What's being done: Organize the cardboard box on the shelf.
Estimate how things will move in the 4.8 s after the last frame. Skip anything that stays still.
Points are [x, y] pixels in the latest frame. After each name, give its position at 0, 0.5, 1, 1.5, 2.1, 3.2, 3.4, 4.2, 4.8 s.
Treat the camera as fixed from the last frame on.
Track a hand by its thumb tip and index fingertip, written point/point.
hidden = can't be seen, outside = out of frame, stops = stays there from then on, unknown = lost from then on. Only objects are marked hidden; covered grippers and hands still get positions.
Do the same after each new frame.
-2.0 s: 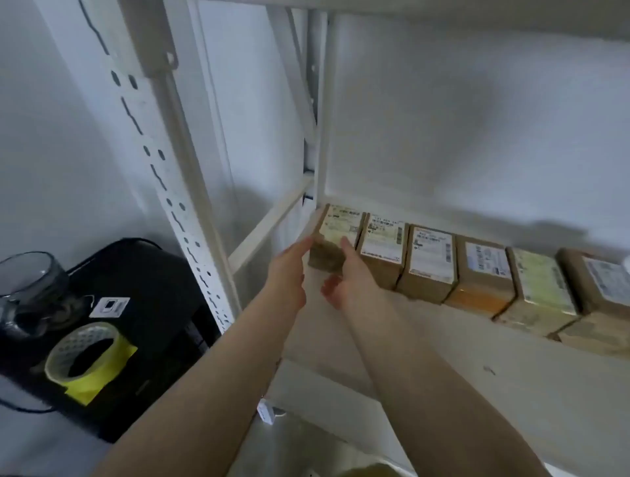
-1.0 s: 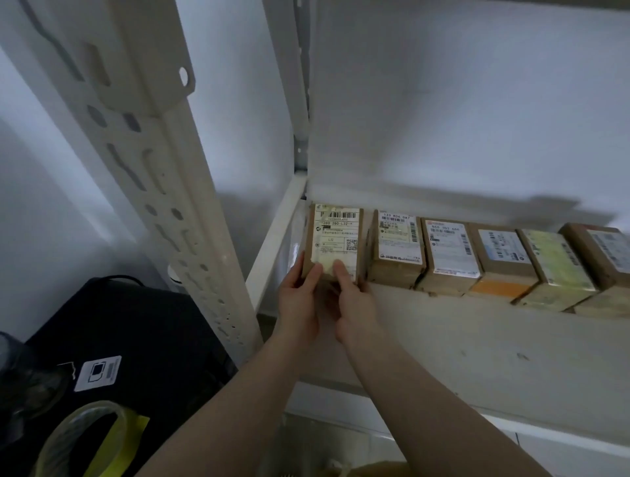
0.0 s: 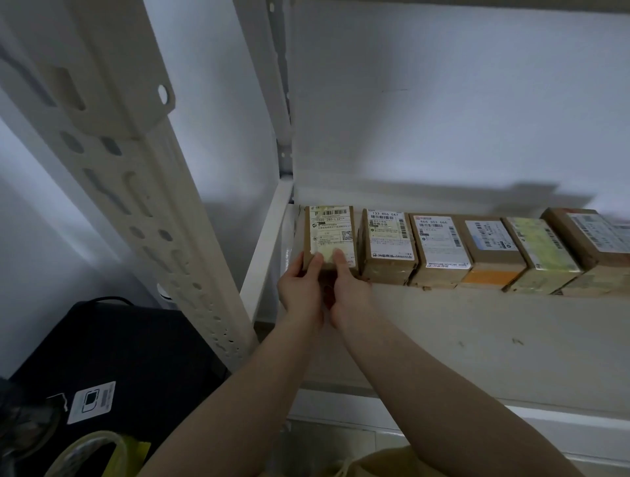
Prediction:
left hand: [320, 259]/[317, 251] [325, 248]/[324, 249] [325, 245]/[310, 256] [392, 250]/[370, 284] [379, 254]/[349, 286] [381, 278]/[367, 278] [383, 276]/[369, 276] [373, 259]/[358, 266] [346, 248]/[307, 272]
right hand: [328, 249]/[334, 263] [333, 248]/[328, 266] [340, 245]/[341, 274] [391, 242]/[382, 277] [396, 261]/[391, 277] [401, 286]/[410, 279] [402, 284]/[411, 276] [393, 260]/[392, 269] [384, 249]/[383, 265]

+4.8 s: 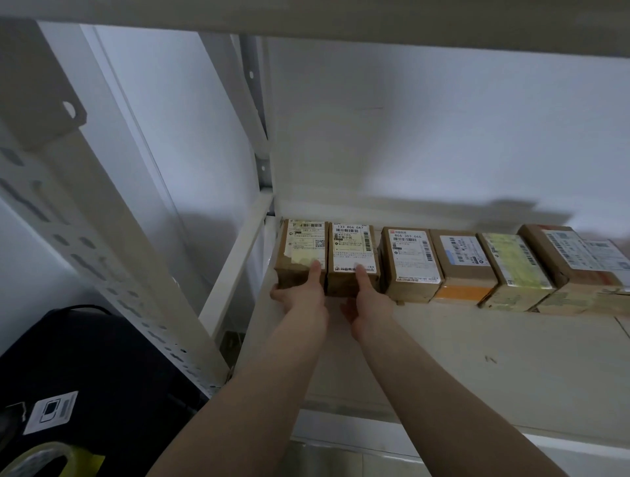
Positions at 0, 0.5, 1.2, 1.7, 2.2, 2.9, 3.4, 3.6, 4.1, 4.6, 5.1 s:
cardboard box with white label and red logo: [411, 263] [411, 263] [411, 262] [410, 263] [411, 267] [416, 260] [414, 261] [403, 262] [397, 258] stops
left hand: [318, 261]/[282, 284] [320, 256]/[285, 283] [387, 265]/[389, 292] [415, 266]/[407, 287] [406, 294]/[405, 293] [407, 290]/[405, 286] [407, 279]/[402, 285] [398, 272]/[396, 286] [376, 256]/[384, 278] [362, 255]/[365, 278] [325, 241]/[278, 227]
right hand: [355, 262]/[355, 278] [356, 263]/[354, 280] [408, 265]/[398, 288] [418, 272]/[414, 293] [421, 299]/[429, 298] [427, 294]/[426, 289] [427, 276]/[424, 286] [412, 273]/[409, 285] [408, 275]/[408, 281] [403, 270]/[410, 282] [403, 258]/[418, 278]

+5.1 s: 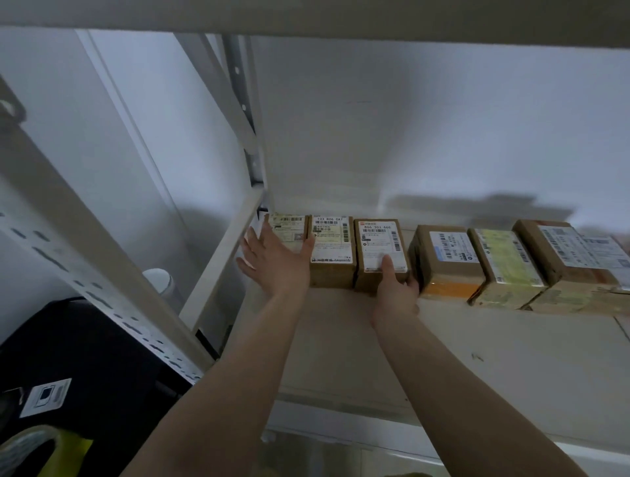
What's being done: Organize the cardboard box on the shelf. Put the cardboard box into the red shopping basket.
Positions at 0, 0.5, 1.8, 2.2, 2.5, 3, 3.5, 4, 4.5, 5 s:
cardboard box with orange tape: [448, 260] [448, 260] [450, 256] [453, 257] [466, 245] [442, 254] [454, 322] outside hidden hidden
left hand: [310, 236]/[265, 223] [315, 243]/[275, 224] [452, 252]/[410, 243] [450, 263]/[437, 259] [459, 257]/[448, 240] [428, 257]/[439, 237] [441, 306]/[454, 290] outside unknown
right hand: [389, 253]/[408, 274] [388, 256]/[409, 276] [454, 259]/[445, 288] [455, 278]/[447, 285] [465, 272]/[453, 277] [482, 247]/[471, 236] [491, 344]/[475, 335] outside unknown

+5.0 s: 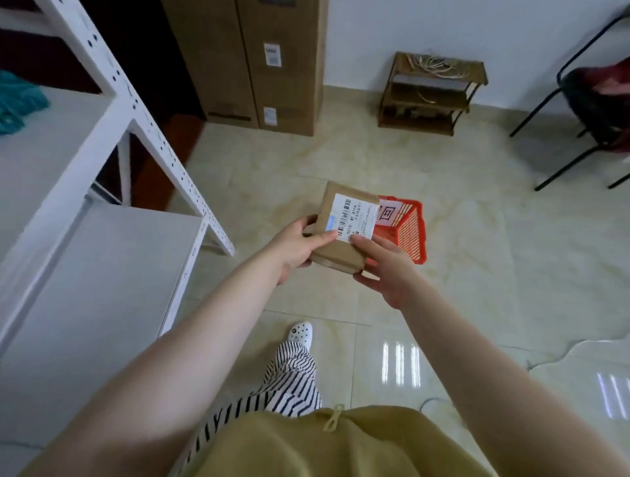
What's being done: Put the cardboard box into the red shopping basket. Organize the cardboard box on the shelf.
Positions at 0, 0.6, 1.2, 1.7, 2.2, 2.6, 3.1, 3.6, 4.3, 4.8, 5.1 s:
cardboard box with orange tape: [345, 226] [384, 145] [355, 219] [344, 224] [341, 210] [340, 206] [341, 204] [349, 163] hidden hidden hidden
left hand: [339, 230]/[326, 217] [378, 144]/[372, 149] [353, 223]/[347, 228] [340, 230]/[337, 231] [338, 215]/[335, 216] [337, 210]/[334, 209] [337, 208]/[331, 213] [308, 186]/[310, 183] outside outside unknown
right hand: [350, 238]/[353, 233] [388, 148]/[387, 155] [356, 223]/[355, 225] [344, 229]/[345, 227] [343, 214]/[343, 213] [341, 209]/[342, 209] [343, 205]/[350, 216] [332, 172]/[329, 173] [131, 423]/[131, 428] outside outside

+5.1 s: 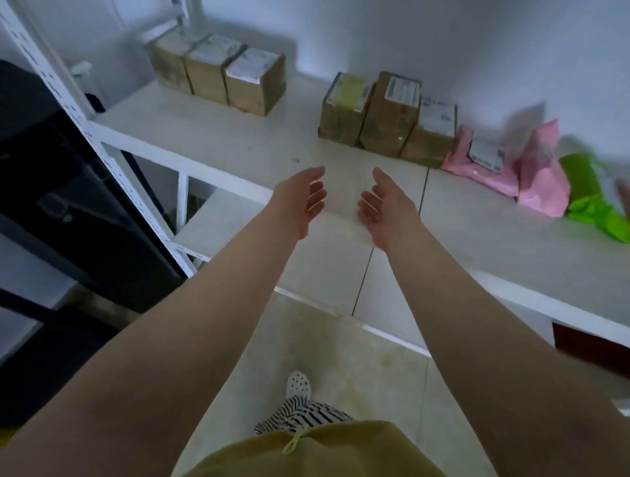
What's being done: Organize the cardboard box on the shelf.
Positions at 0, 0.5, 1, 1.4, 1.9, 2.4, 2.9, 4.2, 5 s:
cardboard box with yellow tape: [345, 107] [348, 101] [350, 102] [320, 74] [304, 52] [298, 57] [292, 79] [289, 69] [289, 69]
larger cardboard box with red stripe: [392, 112] [392, 112] [392, 112] [392, 112] [392, 112] [392, 112] [392, 112] [394, 102] [354, 76]
left hand: [328, 172]/[324, 177] [334, 79]/[321, 101] [339, 91]/[335, 101] [300, 80]/[305, 65] [281, 62]/[282, 40] [280, 41]/[274, 44] [274, 65]/[255, 48] [388, 95]/[384, 97] [324, 64]/[337, 60]
right hand: [368, 167]/[365, 187] [346, 96]/[343, 117] [336, 101]/[338, 119] [311, 87]/[312, 94] [296, 72]/[298, 75] [300, 57]/[314, 78] [294, 68]/[309, 100] [393, 96]/[381, 122] [361, 60]/[351, 74]

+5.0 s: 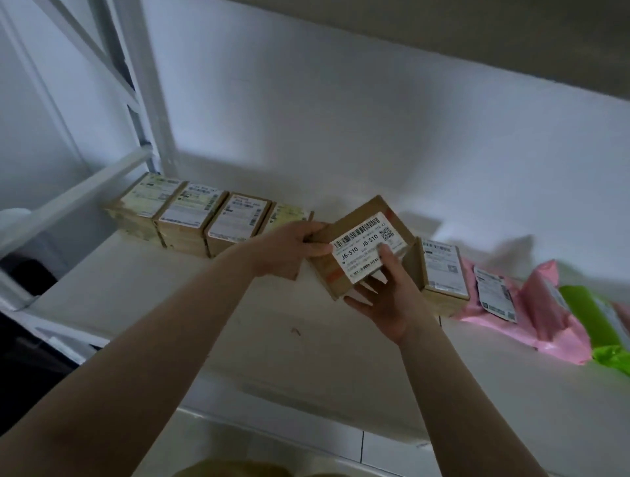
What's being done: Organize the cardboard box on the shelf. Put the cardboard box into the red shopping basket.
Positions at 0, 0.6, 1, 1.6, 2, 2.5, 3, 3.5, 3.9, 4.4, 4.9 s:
larger cardboard box with red stripe: [359, 246] [359, 255] [360, 249] [343, 249] [329, 245] stops
slim cardboard box with QR label: [441, 275] [441, 275] [441, 275] [441, 275] [441, 275] [441, 275] [439, 274] [427, 268] [413, 263] [403, 264] [459, 296]
left hand: [331, 249]/[342, 237] [337, 238]/[349, 217] [332, 229]/[354, 209] [326, 241]/[302, 219] [316, 242]/[296, 222] [322, 237]/[302, 212] [437, 263]/[423, 256] [430, 274]/[424, 268] [400, 286]/[392, 258] [394, 290]/[382, 262] [443, 320]/[436, 283]

